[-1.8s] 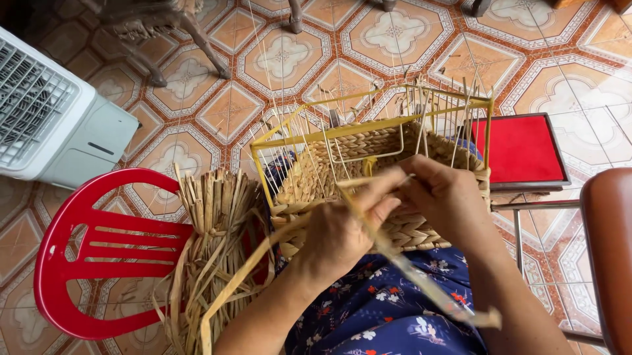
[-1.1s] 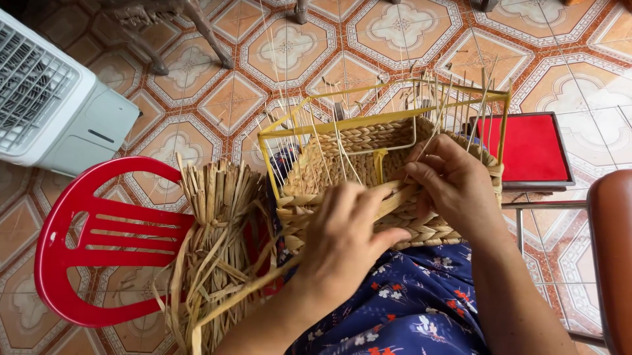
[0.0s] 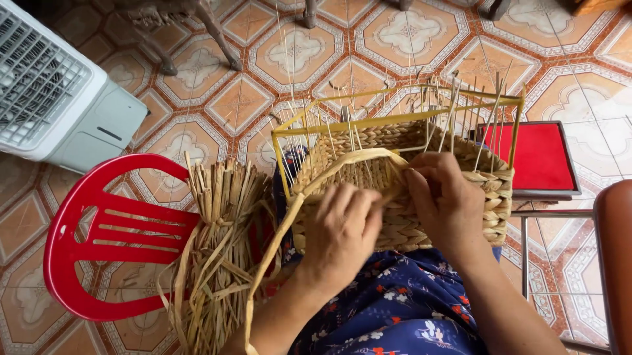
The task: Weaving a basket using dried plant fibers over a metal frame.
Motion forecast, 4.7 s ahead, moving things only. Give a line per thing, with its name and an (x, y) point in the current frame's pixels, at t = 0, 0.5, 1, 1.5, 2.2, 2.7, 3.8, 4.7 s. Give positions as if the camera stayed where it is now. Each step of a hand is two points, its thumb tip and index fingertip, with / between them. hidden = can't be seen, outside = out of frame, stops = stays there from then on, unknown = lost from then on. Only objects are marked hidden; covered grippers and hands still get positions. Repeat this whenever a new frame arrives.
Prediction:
long dried fiber strand: (301, 197) (352, 242) (345, 236) (468, 215) (450, 172) (334, 174) (263, 237) hidden
thin dried fiber strand: hidden (362, 269) (362, 269) (362, 269) (362, 269) (362, 269) (362, 269) (454, 99)
left hand: (380, 205)/(372, 202) (391, 196)/(386, 153) (394, 186)/(388, 166) (354, 188)/(364, 188) (360, 185)/(353, 190) (275, 187)/(288, 188) (378, 274)/(369, 205) (388, 186)/(391, 179)
right hand: (408, 173)/(415, 165) (406, 195)/(399, 174) (395, 183)/(402, 148) (400, 172)/(411, 167) (456, 156)/(469, 143) (511, 167)/(522, 142) (495, 167)/(508, 145) (411, 183)/(409, 169)

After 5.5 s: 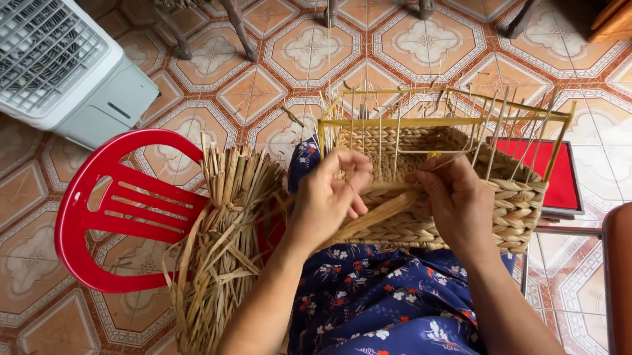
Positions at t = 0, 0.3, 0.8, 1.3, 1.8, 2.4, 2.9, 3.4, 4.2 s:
long dried fiber strand: (370, 217) (391, 196) (376, 152) (330, 131) (363, 149) (366, 174) (357, 193) (344, 217) (321, 261)
thin dried fiber strand: (380, 184) hidden hidden hidden (345, 262) (345, 262) (345, 262) (325, 198) (365, 169)
left hand: (368, 181)/(366, 166) (371, 200)/(371, 185) (375, 200)/(385, 200) (364, 184)/(358, 157) (393, 173)/(404, 174) (374, 182)/(357, 137) (350, 193)/(343, 179) (349, 192)/(358, 189) (382, 196)/(391, 196)
right hand: (424, 171)/(425, 169) (447, 178)/(445, 174) (407, 178)/(413, 171) (411, 176)/(413, 166) (421, 174)/(418, 166) (400, 185)/(393, 174) (411, 170)/(407, 171) (400, 190)/(396, 173) (388, 180)/(383, 171)

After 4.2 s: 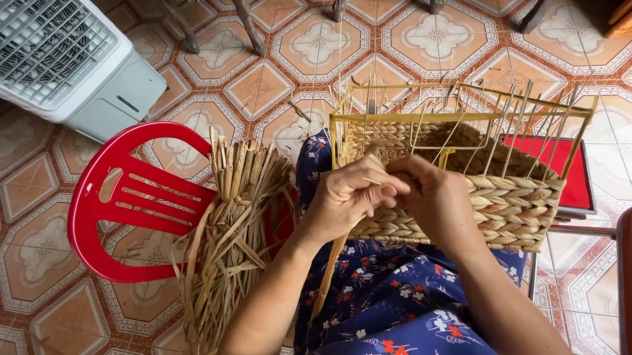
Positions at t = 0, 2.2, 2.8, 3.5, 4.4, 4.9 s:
woven basket on yellow metal frame: (452, 170) hidden (455, 186) (464, 174) stops
long dried fiber strand: (334, 258) (334, 258) (334, 258) (334, 258) (331, 280) (334, 195)
thin dried fiber strand: (373, 163) (334, 186) (334, 186) (318, 181) hidden hidden
added dried fiber strand: hidden (213, 145) (336, 237) (390, 187) (306, 191) hidden
left hand: (389, 191)/(398, 191) (197, 178)/(197, 176) (301, 253)/(300, 231) (375, 205)/(375, 189) (397, 195)/(389, 185) (350, 199)/(360, 190)

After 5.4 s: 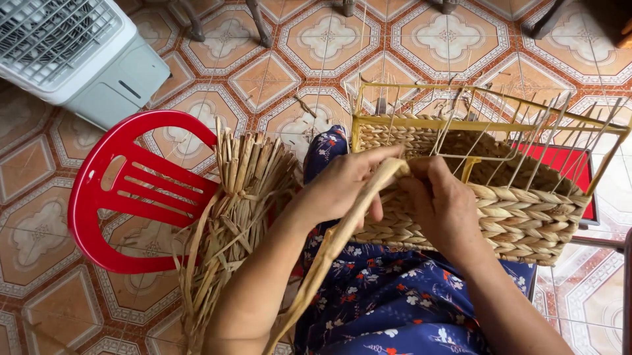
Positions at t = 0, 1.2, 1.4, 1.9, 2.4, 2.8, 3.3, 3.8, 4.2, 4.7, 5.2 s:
long dried fiber strand: (336, 242) hidden hidden (344, 250) (344, 250) (344, 250) (344, 193) (341, 100) (367, 87) (337, 150) (312, 174)
added dried fiber strand: hidden (374, 188) (347, 186) (367, 159) (329, 150) (268, 181) (312, 237) stops
left hand: (386, 176)/(399, 159) (356, 205)/(352, 180) (341, 196)/(338, 185) (373, 172)/(378, 154) (353, 195)/(367, 176) (337, 183)/(336, 170) (332, 201)/(339, 182) (304, 147)/(324, 151) (349, 151)/(364, 140) (332, 153)/(344, 156) (286, 148)/(296, 152)
right hand: (408, 179)/(414, 170) (407, 181)/(408, 169) (375, 196)/(375, 171) (396, 175)/(401, 164) (377, 181)/(381, 167) (388, 171)/(390, 167) (391, 184)/(388, 170) (370, 170)/(380, 155) (367, 177)/(362, 160) (432, 175)/(422, 167) (461, 179)/(455, 170)

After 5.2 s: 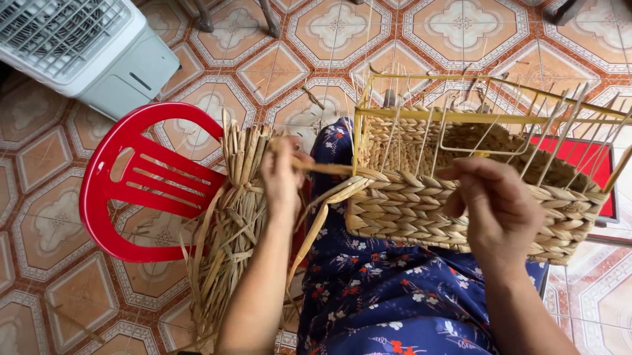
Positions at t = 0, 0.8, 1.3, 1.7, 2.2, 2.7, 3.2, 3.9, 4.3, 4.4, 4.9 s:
woven basket on yellow metal frame: (482, 173) (481, 175) (528, 162) (479, 167) (442, 171) (436, 155) (429, 162) (426, 162) (437, 150) (434, 152) (440, 150)
long dried fiber strand: (316, 168) hidden hidden hidden (590, 282) (588, 259) (576, 256) outside (445, 143) (434, 160) (447, 177)
added dried fiber strand: (314, 229) (328, 188) (335, 166) (555, 212) (555, 212) (555, 212) (555, 212) (555, 212) (555, 212) (555, 212) hidden
left hand: (290, 142)/(300, 146) (350, 167)/(352, 162) (340, 138)/(350, 132) (289, 95)/(295, 90) (319, 151)/(321, 150) (318, 146)/(314, 135) (447, 176)/(450, 175) (584, 190)/(565, 195) (535, 168)/(563, 150) (515, 174)/(532, 165) (548, 215)/(566, 160)
right hand: (470, 175)/(464, 165) (374, 175)/(372, 164) (414, 123)/(423, 116) unknown

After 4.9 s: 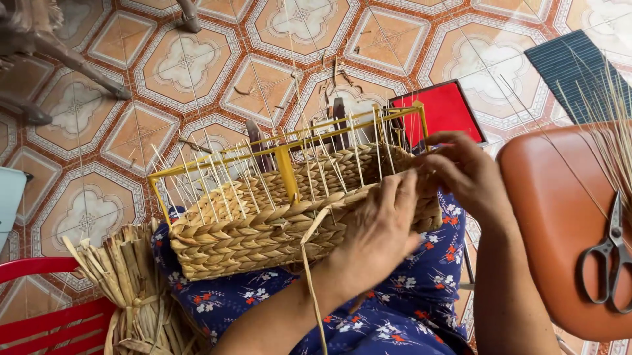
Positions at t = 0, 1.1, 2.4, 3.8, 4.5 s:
long dried fiber strand: (304, 242) (363, 271) (346, 148) hidden hidden
left hand: (413, 224)/(402, 169) (422, 192)/(421, 185) (386, 190)/(375, 168) (376, 217)/(365, 191) (361, 169)/(366, 154)
right hand: (436, 152)/(433, 146) (408, 173)/(405, 165) (391, 172)/(393, 157) (407, 156)/(402, 151) (384, 176)/(383, 173)

